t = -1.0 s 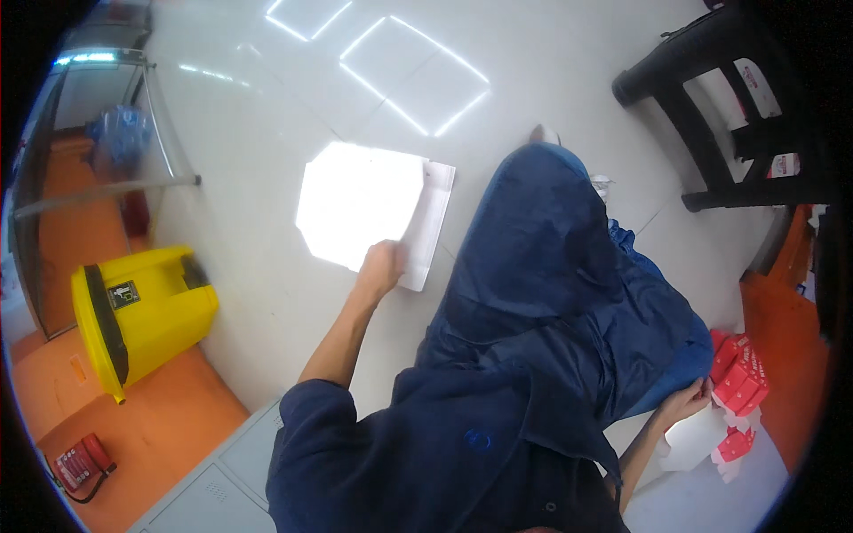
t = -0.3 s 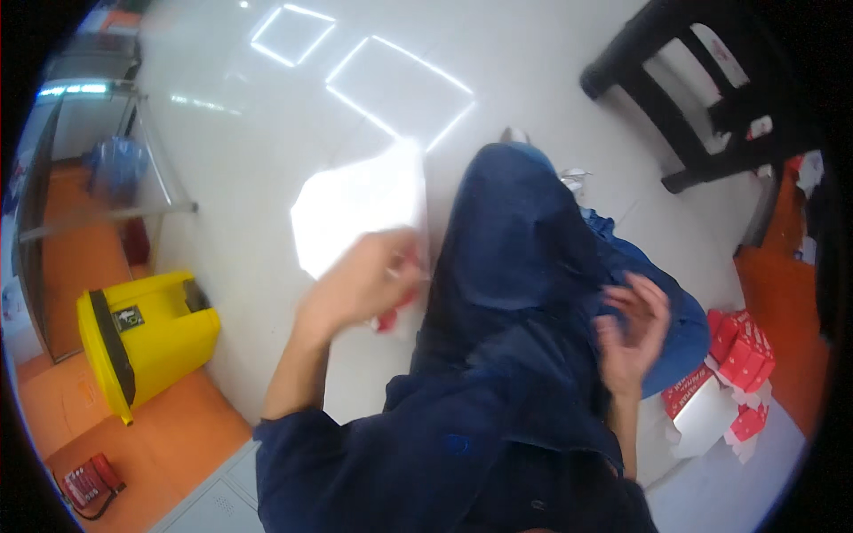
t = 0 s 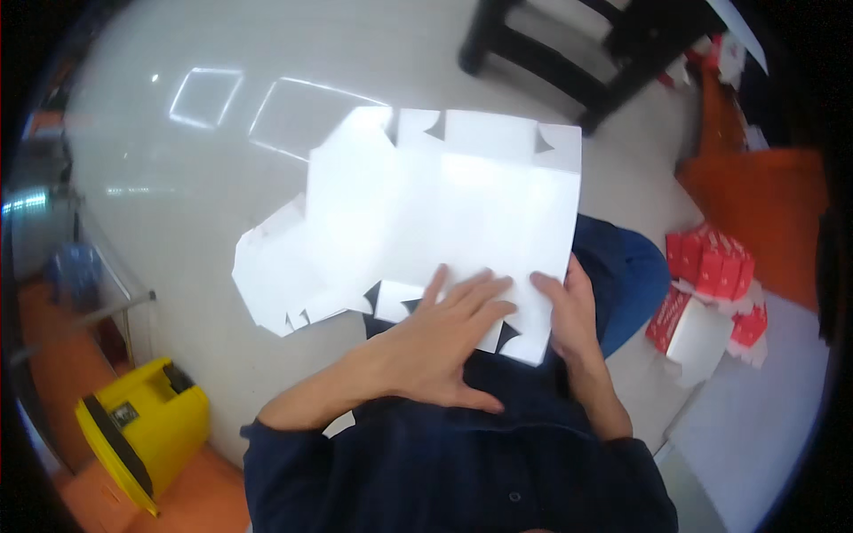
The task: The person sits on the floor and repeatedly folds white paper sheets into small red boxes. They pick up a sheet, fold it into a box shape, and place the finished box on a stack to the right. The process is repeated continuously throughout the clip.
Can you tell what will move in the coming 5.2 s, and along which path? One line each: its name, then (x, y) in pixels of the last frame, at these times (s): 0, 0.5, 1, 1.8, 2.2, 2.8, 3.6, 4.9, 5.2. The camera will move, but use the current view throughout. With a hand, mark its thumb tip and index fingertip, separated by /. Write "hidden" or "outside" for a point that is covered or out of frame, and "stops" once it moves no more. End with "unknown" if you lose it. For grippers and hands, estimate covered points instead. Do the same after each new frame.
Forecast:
red and white foldable paper box: (446, 227) (456, 202) (447, 229) (441, 231) (448, 224) (522, 179) (557, 204) (571, 262) (568, 262)
left hand: (493, 350)/(498, 316) (458, 267)/(457, 260) (478, 292)/(494, 291) (448, 295)/(459, 293) (371, 282)/(393, 261) (467, 225)/(489, 214) (515, 228)/(555, 187) (516, 314)/(516, 294) (483, 337)/(488, 331)
right hand: (533, 278)/(533, 246) (559, 329)/(560, 298) (532, 305)/(539, 284) (519, 296)/(519, 278) (551, 288)/(550, 261) (557, 284)/(564, 255) (588, 258)/(586, 221) (558, 325)/(561, 324) (565, 318)/(569, 318)

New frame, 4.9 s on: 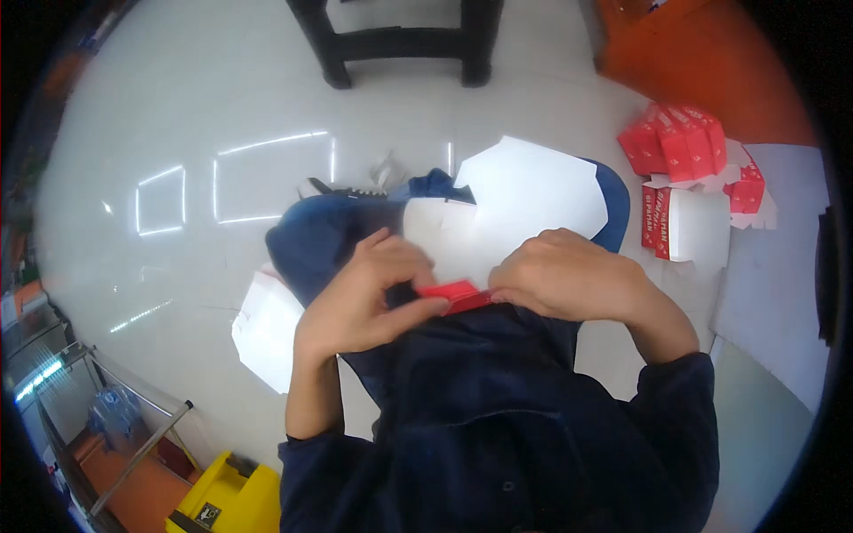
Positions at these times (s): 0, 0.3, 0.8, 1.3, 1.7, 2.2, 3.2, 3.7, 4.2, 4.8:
red and white foldable paper box: (486, 233) (479, 235) (485, 232) (488, 237) (490, 237) (485, 227) (449, 196) (661, 185) (700, 235) (696, 232)
left hand: (443, 316)/(437, 295) (416, 352)/(417, 345) (454, 278)/(451, 260) (443, 276)/(455, 260) (437, 266)/(441, 257) (435, 264)/(436, 253) (419, 259)/(412, 260) (520, 265)/(503, 163) (251, 246)/(223, 223) (348, 334)/(317, 331)
right hand: (503, 302)/(511, 296) (502, 295)/(516, 288) (492, 291)/(506, 282) (514, 262)/(479, 236) (485, 258)/(460, 237) (500, 248)/(475, 226) (460, 254)/(464, 229) (627, 288)/(657, 271) (674, 278)/(694, 264) (614, 227)/(644, 214)

